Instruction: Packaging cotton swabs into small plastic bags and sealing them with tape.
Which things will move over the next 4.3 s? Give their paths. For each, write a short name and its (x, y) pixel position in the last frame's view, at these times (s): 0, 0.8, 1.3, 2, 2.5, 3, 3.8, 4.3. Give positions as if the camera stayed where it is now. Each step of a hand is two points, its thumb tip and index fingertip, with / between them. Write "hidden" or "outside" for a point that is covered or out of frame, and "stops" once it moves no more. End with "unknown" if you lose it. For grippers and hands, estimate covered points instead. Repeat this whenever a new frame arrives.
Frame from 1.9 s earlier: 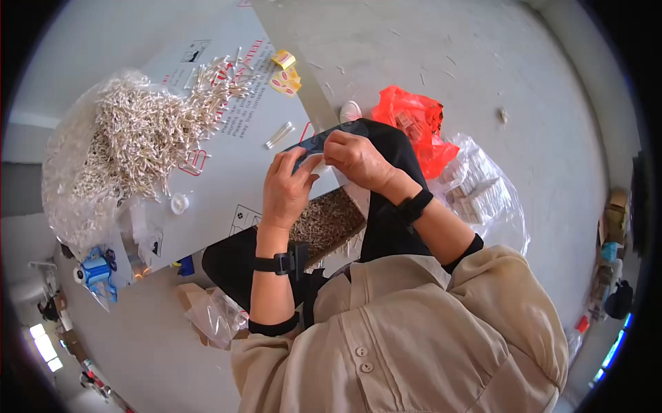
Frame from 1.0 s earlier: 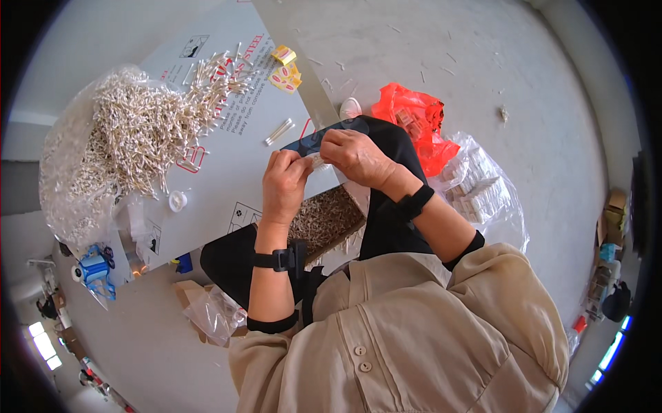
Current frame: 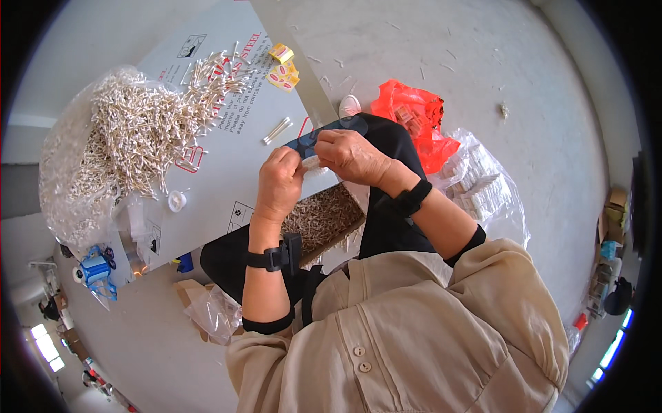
small filled packet of cotton swabs with yellow label: (311, 163) (306, 163) (309, 168) (310, 161) (301, 159) (307, 160) (310, 188) (314, 213)
left hand: (301, 169)/(296, 169) (312, 160)/(307, 156) (315, 169)/(309, 168) (305, 159)/(301, 158) (300, 173)/(298, 173) (317, 192)/(311, 157) (298, 190)/(297, 176) (291, 201)/(289, 203)
right hand: (324, 161)/(330, 156) (317, 162)/(317, 154) (320, 169)/(321, 166) (316, 153)/(319, 150) (321, 171)/(321, 167) (325, 186)/(326, 183) (319, 178)/(324, 172) (320, 195)/(323, 187)

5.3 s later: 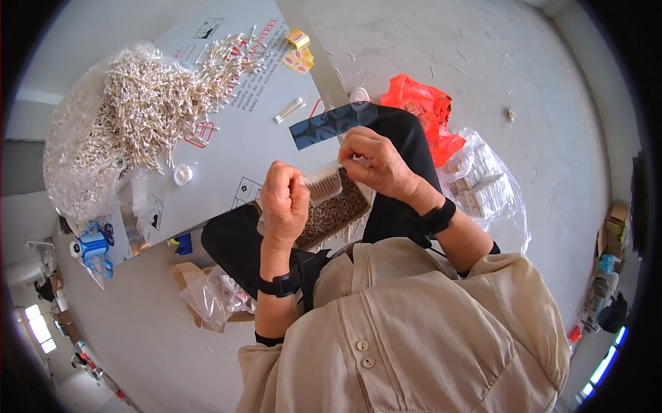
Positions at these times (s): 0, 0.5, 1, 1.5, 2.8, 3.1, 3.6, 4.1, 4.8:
small filled packet of cotton swabs with yellow label: (324, 185) (313, 156) (316, 155) (317, 157) (310, 156) (318, 172) (315, 179) (314, 177) (318, 164)
left hand: (297, 181)/(295, 180) (300, 153)/(302, 154) (309, 154)/(311, 149) (312, 153)/(311, 150) (313, 166)/(302, 147) (339, 181)/(319, 151) (343, 186)/(326, 160) (334, 190)/(316, 160) (300, 177)/(294, 142)
right hand: (346, 165)/(347, 160) (317, 150)/(312, 144) (322, 150)/(318, 146) (323, 154)/(322, 150) (322, 173)/(320, 145) (321, 176)/(316, 156) (321, 182)/(312, 163) (324, 180)/(317, 161) (326, 165)/(318, 149)

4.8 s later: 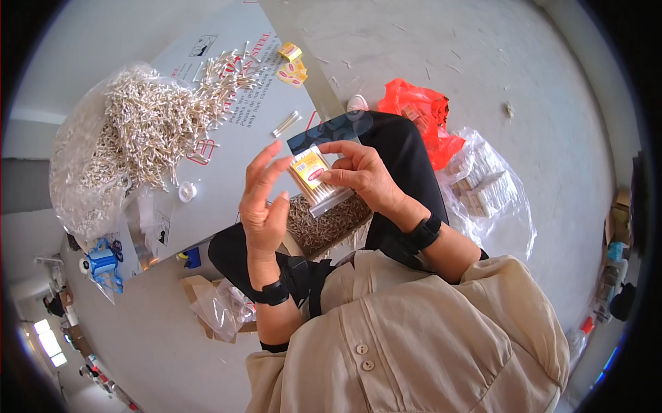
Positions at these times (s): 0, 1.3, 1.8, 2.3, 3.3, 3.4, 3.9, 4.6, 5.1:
small filled packet of cotton swabs with yellow label: (316, 178) (307, 170) (311, 162) (312, 163) (312, 163) (314, 166) stops
left hand: (298, 192)/(290, 158) (316, 170)/(309, 158) (310, 161)/(314, 153) (311, 160)/(315, 155) (312, 165)/(315, 156) (318, 168)/(315, 158) (322, 175)/(315, 158) (320, 171)/(314, 156) (310, 169)/(312, 159)
right hand: (322, 178)/(315, 163) (318, 176)/(315, 167) (316, 160)/(312, 157) (316, 158)/(315, 158) (322, 160)/(317, 157) (323, 168)/(317, 159) (322, 172)/(315, 155) (323, 171)/(316, 160) (321, 166)/(319, 162)

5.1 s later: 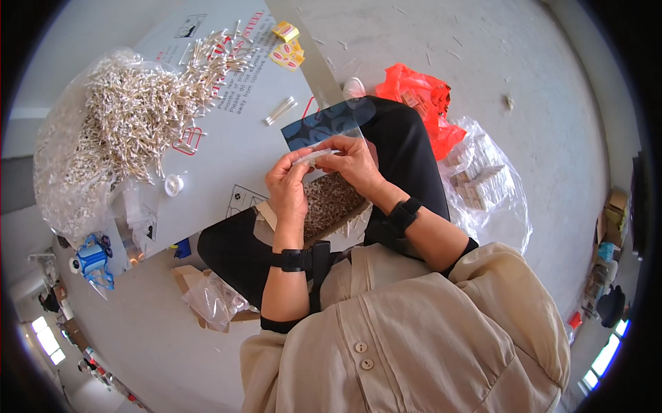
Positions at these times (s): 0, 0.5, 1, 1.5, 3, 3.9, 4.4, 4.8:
small empty clear plastic bag: hidden hidden hidden hidden (133, 213) (143, 221) (253, 195) (330, 172)
left hand: (305, 160)/(307, 150) (314, 163)/(307, 149) (309, 161)/(303, 150) (311, 160)/(309, 155) (179, 180)/(179, 185) (171, 215)/(168, 217) (258, 191)/(260, 192) (329, 167)/(324, 175)
right hand: (317, 158)/(315, 153) (322, 158)/(315, 145) (324, 151)/(319, 148) (323, 156)/(324, 153) (323, 165)/(322, 164) (323, 160)/(323, 159) (285, 195)/(288, 196) (329, 163)/(331, 172)

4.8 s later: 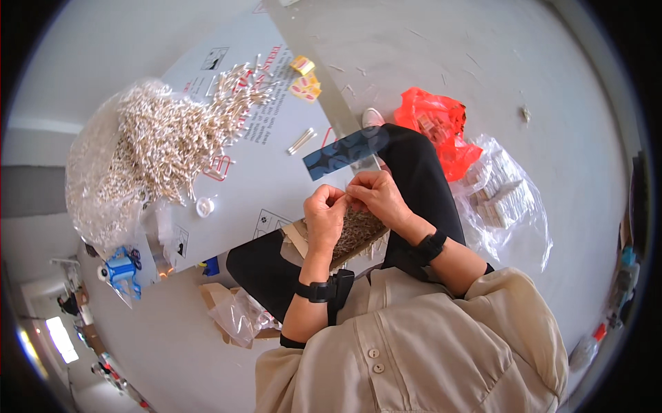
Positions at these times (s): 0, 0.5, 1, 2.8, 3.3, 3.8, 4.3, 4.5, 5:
small empty clear plastic bag: (346, 196) (374, 160) (401, 111) (389, 130) (374, 141) (374, 136) (369, 140) (376, 140) (376, 140)
small bunch of cotton swabs: (302, 141) (302, 141) (302, 141) (302, 141) (302, 141) (302, 141) (302, 141) (309, 136) (303, 174)
left hand: (349, 192)/(344, 199) (350, 169)/(357, 163) (377, 118)/(377, 114) (357, 132)/(364, 127) (340, 138)/(340, 138) (362, 178)/(353, 148) (311, 166)/(300, 149) (305, 147)/(300, 138) (246, 170)/(234, 172)
right hand: (348, 188)/(350, 196) (365, 176)/(372, 177) (388, 128)/(385, 133) (376, 151)/(374, 156) (351, 174)/(348, 180) (363, 169)/(358, 143) (358, 157)/(346, 133) (333, 153)/(323, 138) (321, 176)/(316, 170)

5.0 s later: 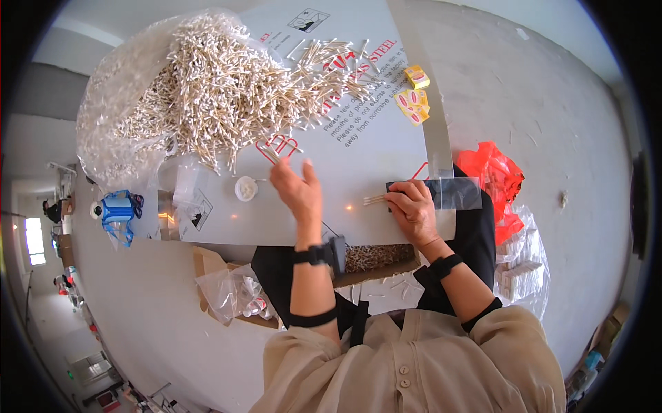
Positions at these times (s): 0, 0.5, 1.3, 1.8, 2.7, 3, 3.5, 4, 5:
pair of cotton swabs: hidden (327, 170) (368, 175) (368, 175) (368, 175) (368, 175) (368, 175) (386, 183) (384, 195)
few loose cotton swabs: hidden hidden (328, 133) (356, 156) (356, 156) (356, 156) (356, 156) (381, 179) (379, 189)
left hand: (310, 163)/(295, 161) (321, 180)/(318, 183) (326, 148)/(321, 150) (334, 150)/(334, 144) (352, 192)/(349, 192) (345, 186)/(343, 181) (339, 149)/(337, 145) (374, 176)/(373, 174) (361, 190)/(361, 189)
right hand: (392, 205)/(391, 198) (392, 205)/(392, 198) (392, 208)/(392, 200) (392, 207)/(392, 200) (391, 206)/(390, 199) (389, 207)/(389, 201) (391, 207)/(389, 201) (391, 207)/(393, 201) (404, 206)/(409, 206)

